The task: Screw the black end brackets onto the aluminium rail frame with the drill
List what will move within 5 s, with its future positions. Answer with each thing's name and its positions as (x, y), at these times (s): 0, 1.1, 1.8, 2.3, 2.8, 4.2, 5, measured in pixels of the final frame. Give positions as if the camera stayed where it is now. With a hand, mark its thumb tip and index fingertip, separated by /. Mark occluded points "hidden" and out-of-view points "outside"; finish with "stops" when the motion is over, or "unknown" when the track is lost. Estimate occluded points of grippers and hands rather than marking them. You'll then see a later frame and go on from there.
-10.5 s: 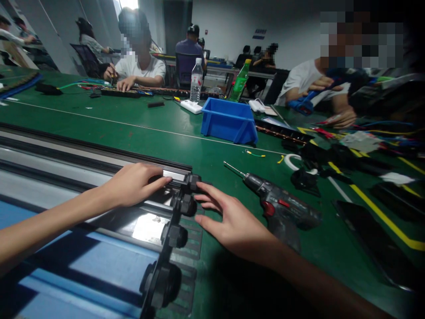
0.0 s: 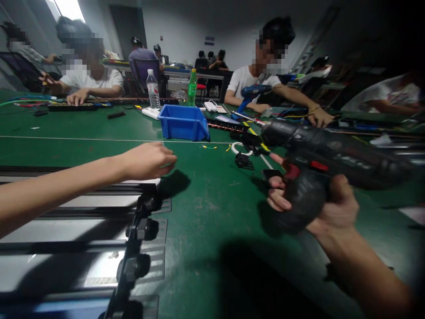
black cordless drill: (322, 158) (305, 195) (272, 180) (233, 172) (234, 174) (246, 170) (247, 170)
black end bracket: (244, 161) (243, 150) (184, 166) (169, 179) stops
left hand: (171, 169)/(168, 171) (244, 157)/(247, 146) (181, 170)/(185, 155) (163, 181)/(169, 171) (159, 186)/(166, 174) (159, 165)/(165, 158) unknown
right hand: (333, 171)/(275, 164) (300, 206)/(280, 192) (264, 185)/(246, 176) (225, 174)/(209, 174) (226, 177)/(212, 175) (237, 171)/(227, 166) (259, 171)/(236, 171)

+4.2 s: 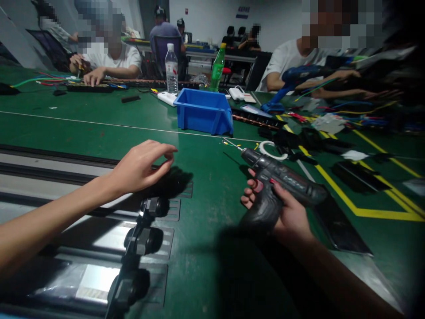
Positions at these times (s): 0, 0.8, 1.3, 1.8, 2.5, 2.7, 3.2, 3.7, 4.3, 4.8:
black cordless drill: (278, 179) (305, 192) (279, 223) (286, 212) (243, 184) (238, 185) (238, 185) (238, 187) (245, 181) (246, 181)
small screw: hidden hidden hidden hidden hidden (161, 160) (163, 163) (162, 166) (178, 152) (184, 155)
right hand: (272, 183)/(256, 172) (319, 196)/(278, 189) (286, 235)/(249, 258) (292, 217)/(258, 218) (245, 183)/(217, 183) (243, 186)/(215, 187) (242, 190)/(214, 190) (242, 191)/(213, 191) (250, 185)/(222, 182) (243, 192)/(230, 180)

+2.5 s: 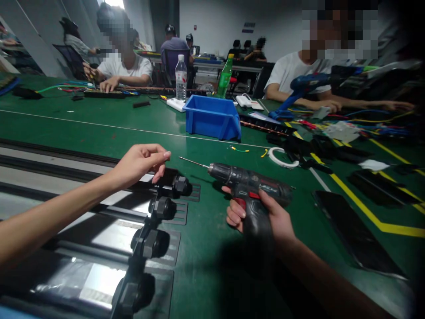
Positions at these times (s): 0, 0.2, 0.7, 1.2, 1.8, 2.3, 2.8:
small screw: hidden (171, 161) (173, 165) (172, 168) (187, 155) (193, 158) (190, 162)
left hand: (171, 156)/(167, 163) (170, 157)/(167, 163) (175, 161)/(170, 167) (174, 163)/(171, 168) (169, 156)/(168, 158) (174, 192)/(163, 189) (174, 188)/(172, 178)
right hand: (256, 188)/(227, 187) (254, 191)/(224, 191) (254, 195)/(223, 194) (254, 196)/(222, 195) (261, 190)/(232, 186) (254, 197)/(240, 185) (258, 199)/(235, 190)

